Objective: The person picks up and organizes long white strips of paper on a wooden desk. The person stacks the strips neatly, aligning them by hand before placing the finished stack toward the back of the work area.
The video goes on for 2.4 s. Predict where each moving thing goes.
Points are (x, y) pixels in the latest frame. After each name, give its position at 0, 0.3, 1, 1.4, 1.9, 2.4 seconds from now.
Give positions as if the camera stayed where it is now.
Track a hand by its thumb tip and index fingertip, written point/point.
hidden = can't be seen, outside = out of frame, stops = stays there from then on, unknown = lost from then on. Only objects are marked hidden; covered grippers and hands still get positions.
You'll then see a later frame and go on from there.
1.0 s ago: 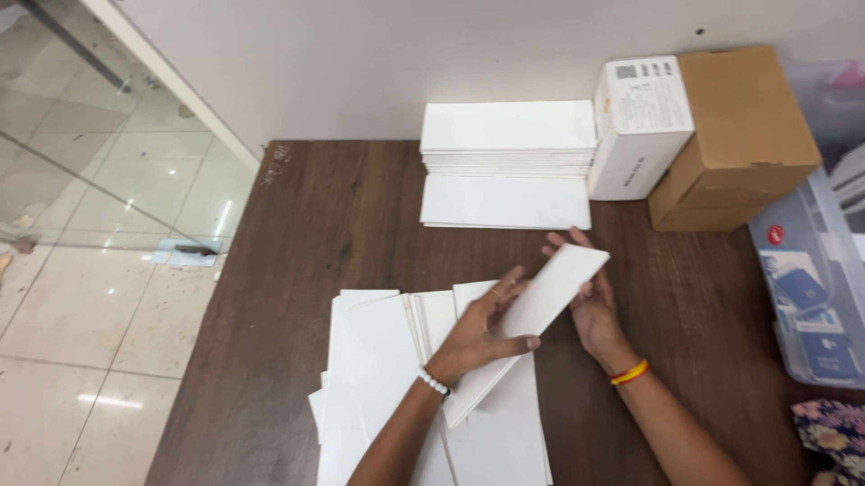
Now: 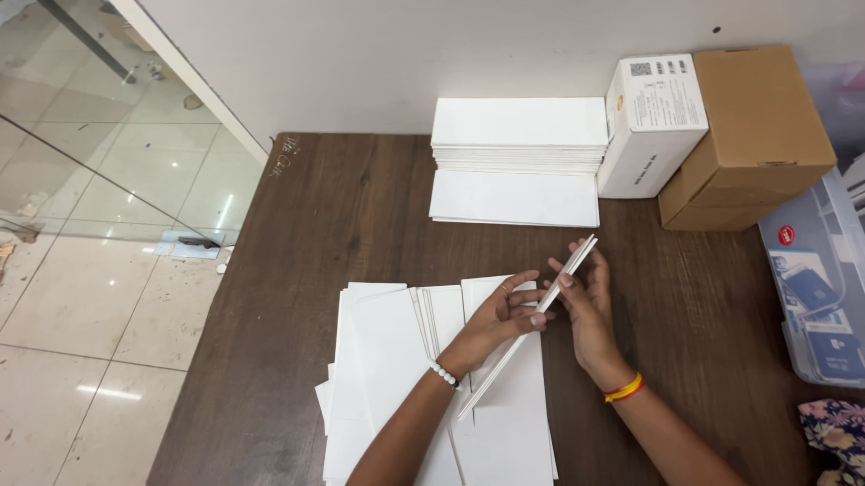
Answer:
bundle of long white paper strips: (528, 328) (532, 328) (537, 331) (558, 302) (570, 270) (540, 264)
left hand: (541, 319)/(536, 273) (540, 316)/(537, 274) (547, 324)/(539, 273) (492, 273)/(541, 285) (467, 270)/(478, 261) (446, 258)/(454, 251)
right hand: (567, 276)/(582, 241) (569, 277)/(582, 240) (572, 278)/(584, 248) (617, 262)/(639, 254) (631, 256)/(645, 258) (620, 263)/(625, 248)

